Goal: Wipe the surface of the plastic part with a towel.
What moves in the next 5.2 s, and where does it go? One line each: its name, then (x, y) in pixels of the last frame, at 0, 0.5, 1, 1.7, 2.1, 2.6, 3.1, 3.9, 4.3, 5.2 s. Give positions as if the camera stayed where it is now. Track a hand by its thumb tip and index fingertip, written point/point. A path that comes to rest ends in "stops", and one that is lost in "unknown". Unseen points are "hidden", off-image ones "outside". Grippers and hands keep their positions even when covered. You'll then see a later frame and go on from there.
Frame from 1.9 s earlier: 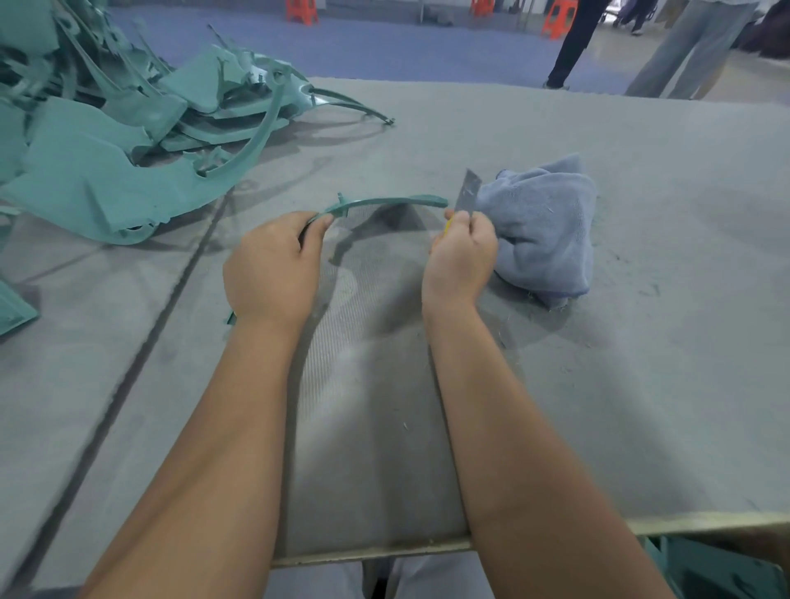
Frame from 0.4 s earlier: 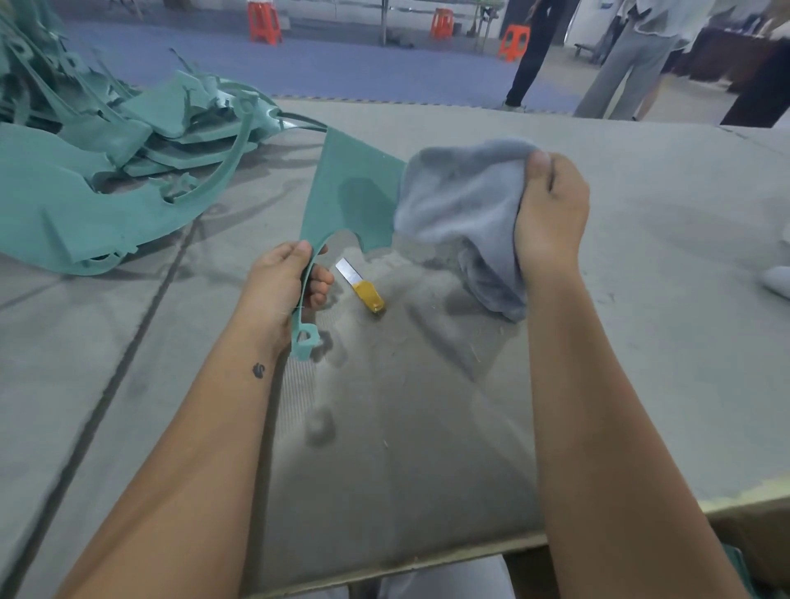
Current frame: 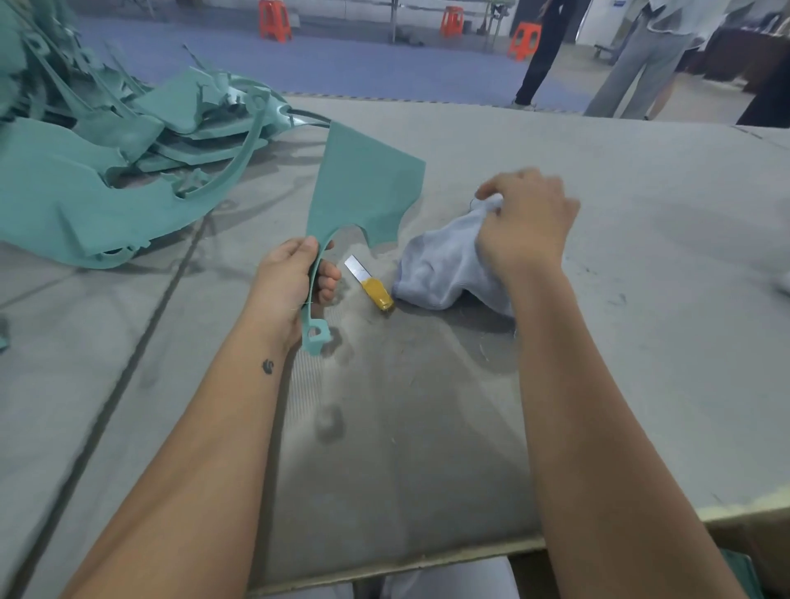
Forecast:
teal plastic part with curved arm: (358, 195) (362, 202) (347, 193) (349, 240) (353, 198) (347, 244) (322, 265) (340, 243) stops
blue-gray towel: (454, 262) (481, 247) (484, 245) (490, 259) (465, 256) (477, 256) (450, 254) (464, 257) (458, 254) (476, 260)
left hand: (311, 239)/(332, 247) (313, 241)/(326, 251) (314, 253)/(323, 259) (337, 273)/(326, 250) (337, 283)/(345, 217) (353, 285)/(348, 216) (356, 283)/(339, 210) (357, 281)/(354, 222) (358, 280)/(357, 226) (355, 284)/(349, 224)
right hand: (506, 212)/(478, 194) (442, 202)/(445, 223) (411, 204)/(405, 203) (417, 235)/(402, 220) (351, 238)/(337, 218) (392, 202)/(376, 192) (336, 246)/(305, 197) (375, 213)/(368, 178) (367, 197)/(350, 185) (362, 232)/(354, 221)

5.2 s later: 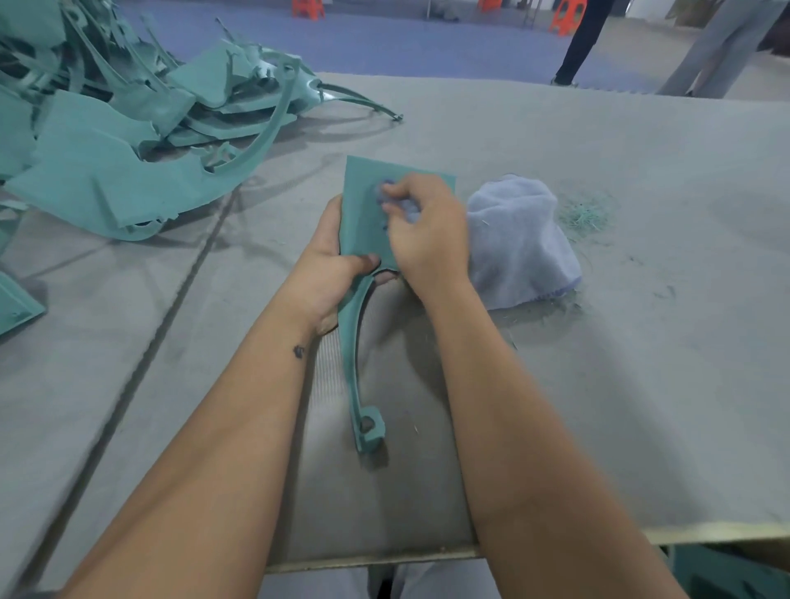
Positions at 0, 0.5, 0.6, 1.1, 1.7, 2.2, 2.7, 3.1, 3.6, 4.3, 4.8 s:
teal plastic part with curved arm: (368, 222) (363, 214) (368, 221) (353, 210) (355, 221) (356, 212) (352, 221) (360, 204) (362, 224) (364, 218) (301, 161)
blue-gray towel: (512, 242) (517, 243) (518, 244) (518, 243) (523, 243) (517, 246) (514, 246) (493, 242) (507, 246) (523, 245) (527, 248)
left hand: (382, 264)/(378, 200) (375, 264)/(372, 199) (374, 263)/(370, 199) (348, 247)/(339, 188) (340, 258)/(339, 193) (351, 251)/(354, 191) (311, 197)/(379, 198) (300, 196)/(360, 198) (328, 198)/(379, 208) (348, 232)/(364, 225) (303, 193)/(309, 184)
right hand: (391, 209)/(383, 198) (379, 236)/(377, 237) (399, 229)/(391, 228) (388, 255)/(371, 261) (453, 186)/(453, 187) (387, 225)/(389, 222) (377, 218)/(369, 218) (326, 280)/(327, 282) (392, 203)/(388, 204) (424, 222)/(414, 211) (448, 205)/(442, 203)

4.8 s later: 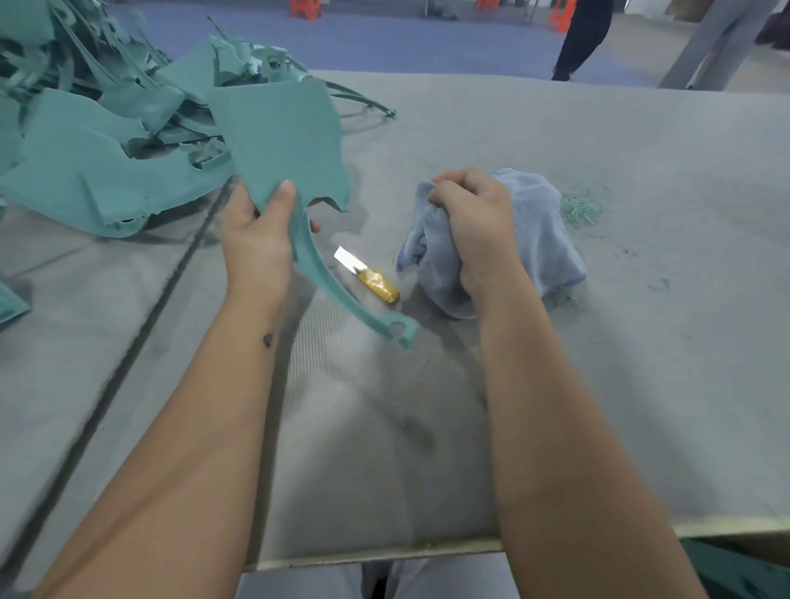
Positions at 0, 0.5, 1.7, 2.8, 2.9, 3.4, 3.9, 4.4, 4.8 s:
teal plastic part with curved arm: (284, 154) (153, 191) (283, 200) (278, 193) (273, 191) (252, 170) (243, 171) (271, 194) (289, 188)
blue-gray towel: (516, 241) (508, 238) (515, 240) (498, 238) (499, 238) (526, 237) (531, 237) (525, 237) (532, 235)
left hand: (287, 187)/(293, 178) (197, 184)/(223, 175) (340, 216)/(350, 205) (340, 208)/(358, 196) (336, 208)/(353, 192) (313, 204)/(314, 183) (307, 205)/(307, 181) (321, 214)/(329, 202) (322, 211)/(329, 207)
right hand: (436, 198)/(429, 196) (419, 231)/(413, 232) (459, 169)/(460, 175) (408, 184)/(418, 208) (398, 187)/(414, 212) (481, 167)/(478, 165) (482, 160)/(474, 176) (487, 165)/(464, 185) (507, 163)/(469, 156)

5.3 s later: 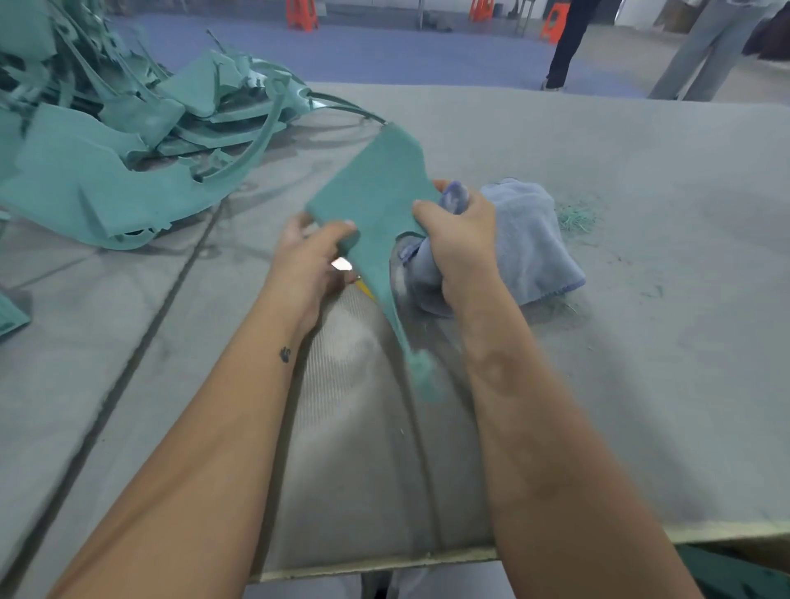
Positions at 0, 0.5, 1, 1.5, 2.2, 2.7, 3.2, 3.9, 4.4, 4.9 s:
teal plastic part with curved arm: (377, 210) (381, 216) (340, 227) (365, 227) (363, 231) (359, 224) (348, 232) (346, 229) (335, 231) (344, 237)
blue-gray towel: (512, 245) (505, 243) (503, 243) (500, 231) (497, 233) (503, 243) (506, 243) (501, 244) (504, 245) (477, 251)
left hand: (349, 228)/(337, 214) (417, 285)/(376, 195) (346, 226)/(360, 221) (375, 243)/(368, 214) (388, 261)/(386, 231) (384, 242)/(389, 221) (338, 238)/(338, 220) (342, 235)/(346, 220) (318, 228)/(314, 216) (322, 233)/(319, 211)
right hand: (421, 214)/(424, 213) (407, 219)/(402, 193) (386, 244)/(392, 242) (428, 167)/(418, 152) (372, 191)/(362, 178) (391, 236)/(377, 224) (386, 250)/(372, 249) (385, 263)/(357, 256) (383, 268)/(370, 273) (345, 360)/(321, 363)

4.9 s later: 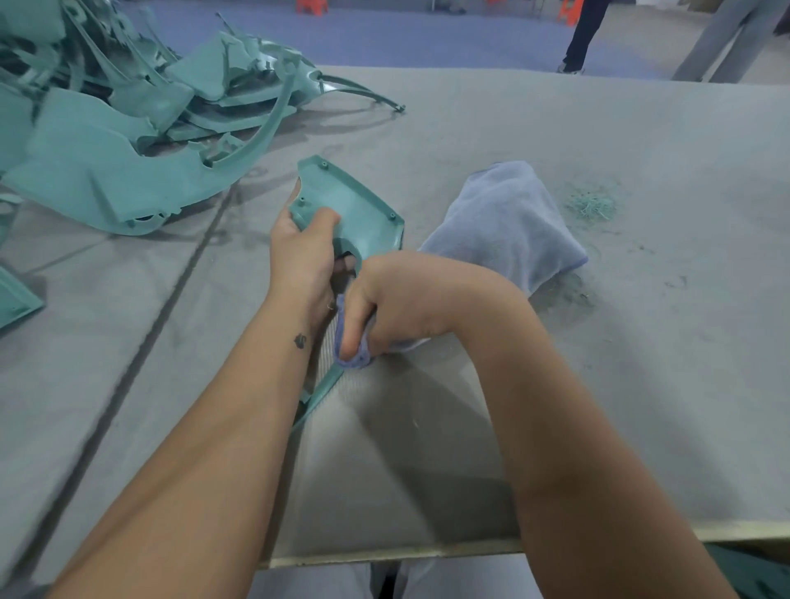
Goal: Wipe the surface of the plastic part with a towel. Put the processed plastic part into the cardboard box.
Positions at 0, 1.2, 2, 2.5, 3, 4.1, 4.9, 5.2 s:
teal plastic part with curved arm: (355, 222) (381, 197) (396, 193) (750, 217) outside outside hidden hidden
blue-gray towel: (496, 235) (512, 260) stops
left hand: (333, 219)/(330, 196) (364, 200)/(360, 176) (328, 208)/(363, 203) (522, 234)/(558, 180) outside outside (406, 247)/(432, 243) (429, 282)/(416, 287)
right hand: (357, 348)/(332, 351) (388, 192)/(405, 164) (430, 186)/(439, 173) (739, 242)/(746, 224) outside outside (408, 203)/(391, 203) (432, 208)/(416, 206)

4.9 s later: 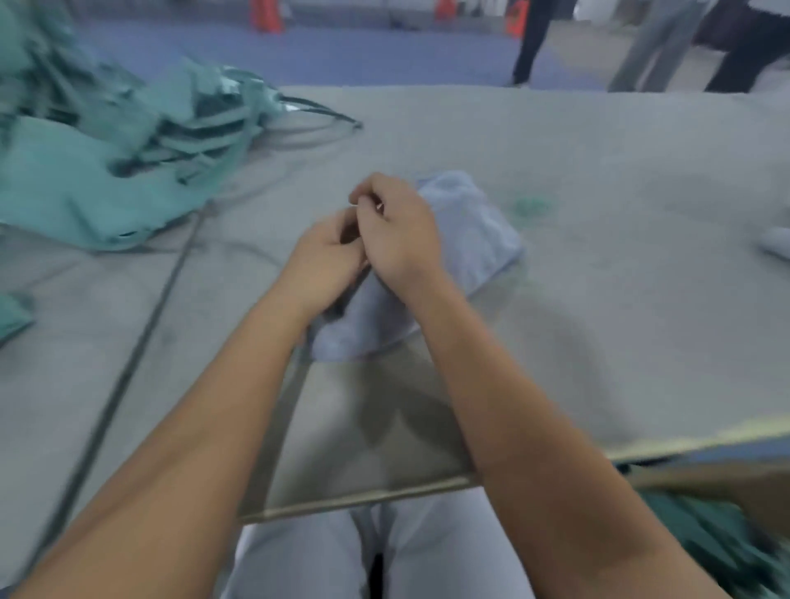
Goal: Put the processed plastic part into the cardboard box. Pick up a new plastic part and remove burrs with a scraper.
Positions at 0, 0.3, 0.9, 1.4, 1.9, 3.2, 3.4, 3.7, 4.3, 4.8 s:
blue-gray towel: (451, 247) (451, 247) (407, 214) (483, 160) (490, 187) stops
yellow-handled scraper: (358, 305) (358, 305) (358, 305) (358, 305) (350, 292) (404, 199) (384, 191) (412, 197) (385, 208) (371, 204)
teal plastic part with curved arm: (130, 204) (130, 204) (130, 204) (130, 204) (130, 204) (271, 192) (277, 187) (313, 151) (304, 144) (316, 169)
left hand: (369, 243)/(389, 237) (390, 272)/(380, 278) (377, 211)/(382, 186) (256, 246)/(271, 224) (214, 240)/(227, 219) (321, 241)/(332, 241) (316, 229)/(328, 251) (275, 209)/(285, 205) (294, 209)/(316, 216) (302, 215)/(325, 232)
right hand: (368, 206)/(353, 207) (388, 209)/(374, 208) (397, 201)/(414, 181) (486, 139)/(542, 92) (335, 300)/(351, 287) (388, 182)/(387, 189) (369, 198)/(366, 198) (397, 200)/(393, 197) (379, 228)/(369, 222) (366, 205)/(353, 216)

